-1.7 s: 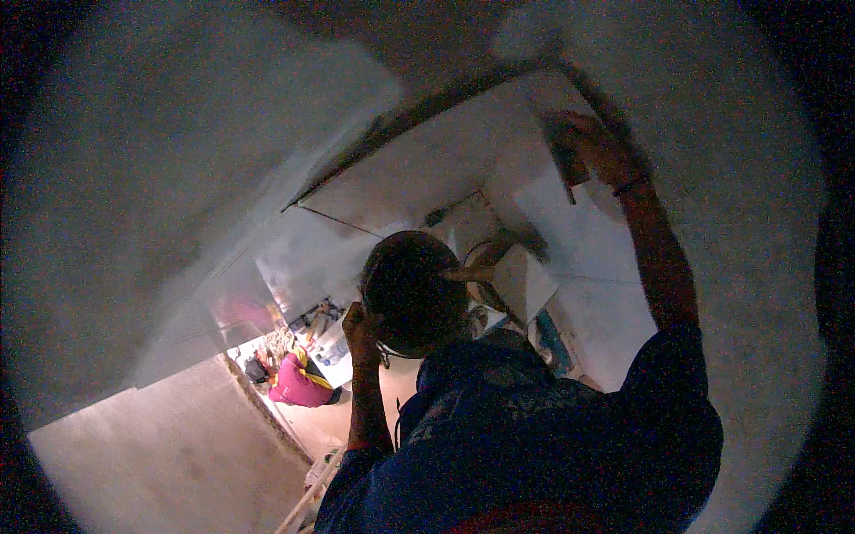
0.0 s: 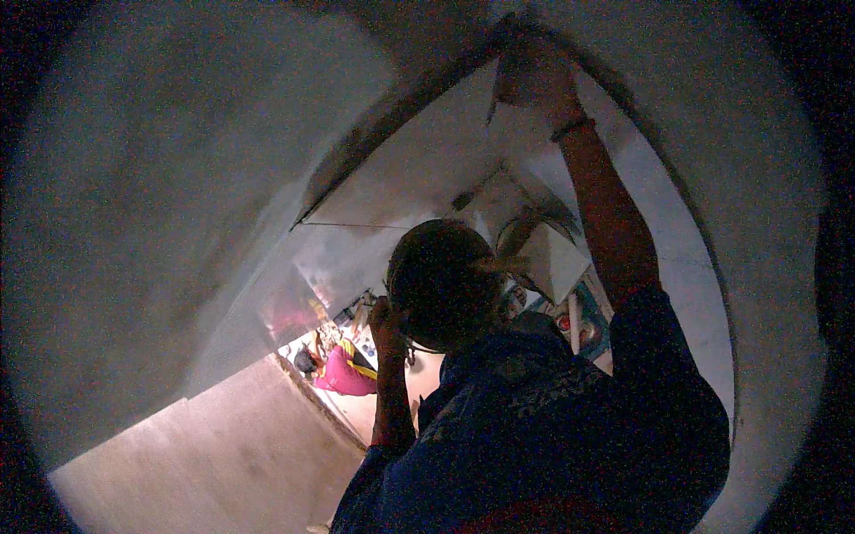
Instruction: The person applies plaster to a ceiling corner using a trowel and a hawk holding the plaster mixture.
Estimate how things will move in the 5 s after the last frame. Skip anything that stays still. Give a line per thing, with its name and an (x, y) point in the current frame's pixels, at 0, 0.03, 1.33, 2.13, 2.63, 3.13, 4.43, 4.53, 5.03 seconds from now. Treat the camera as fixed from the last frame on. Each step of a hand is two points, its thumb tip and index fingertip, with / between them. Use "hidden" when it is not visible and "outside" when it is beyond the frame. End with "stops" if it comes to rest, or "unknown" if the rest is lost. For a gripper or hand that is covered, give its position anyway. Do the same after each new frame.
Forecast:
rectangular plastering trowel: (510, 77) (509, 78) (383, 199) (373, 199) (392, 197) (403, 141) (393, 191) (362, 225) (398, 216)
small dark plaster bucket: (445, 286) (448, 285) (420, 293) (416, 294) (418, 293) (423, 290) (428, 291) (432, 295) (438, 285)
left hand: (408, 311)/(402, 305) (409, 311)/(403, 304) (395, 319)/(390, 319) (393, 314)/(389, 318) (396, 314)/(392, 316) (398, 315)/(392, 313) (400, 314)/(398, 314) (402, 312)/(399, 312) (410, 303)/(404, 304)
right hand: (511, 66)/(509, 53) (507, 67)/(507, 54) (379, 193)/(375, 166) (370, 198)/(359, 174) (406, 198)/(374, 187) (416, 139)/(389, 130) (397, 174)/(400, 159) (372, 202)/(371, 192) (400, 185)/(390, 179)

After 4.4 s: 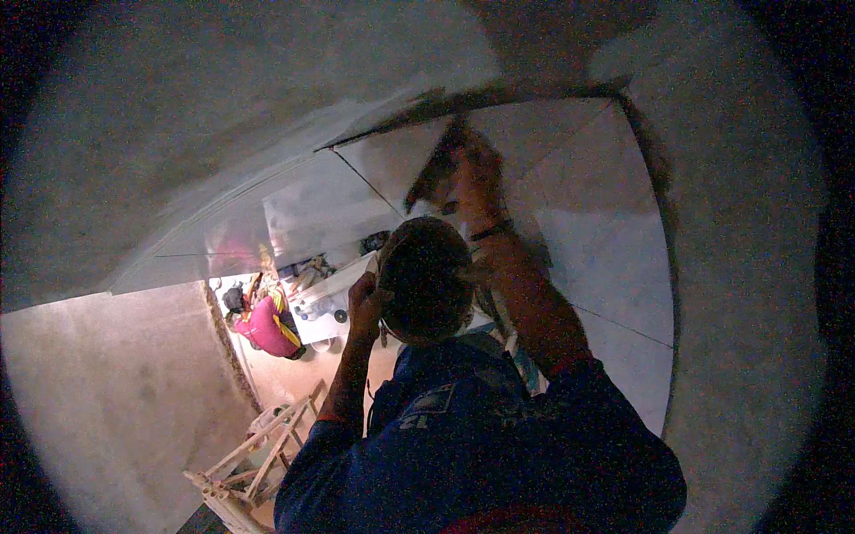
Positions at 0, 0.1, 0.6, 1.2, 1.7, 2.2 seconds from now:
rectangular plastering trowel: (438, 167) (393, 185) (440, 193) (612, 146) (578, 156) (593, 146)
small dark plaster bucket: (425, 280) (426, 285) (438, 278) (438, 264) (447, 267) (444, 275)
left hand: (387, 292)/(384, 291) (389, 291)/(385, 290) (403, 285)/(396, 283) (400, 271)/(392, 267) (407, 274)/(401, 270) (401, 279)/(394, 278)
right hand: (452, 153)/(460, 140) (417, 167)/(417, 157) (460, 164)/(448, 154) (626, 142)/(624, 132) (582, 150)/(588, 131) (600, 138)/(606, 125)

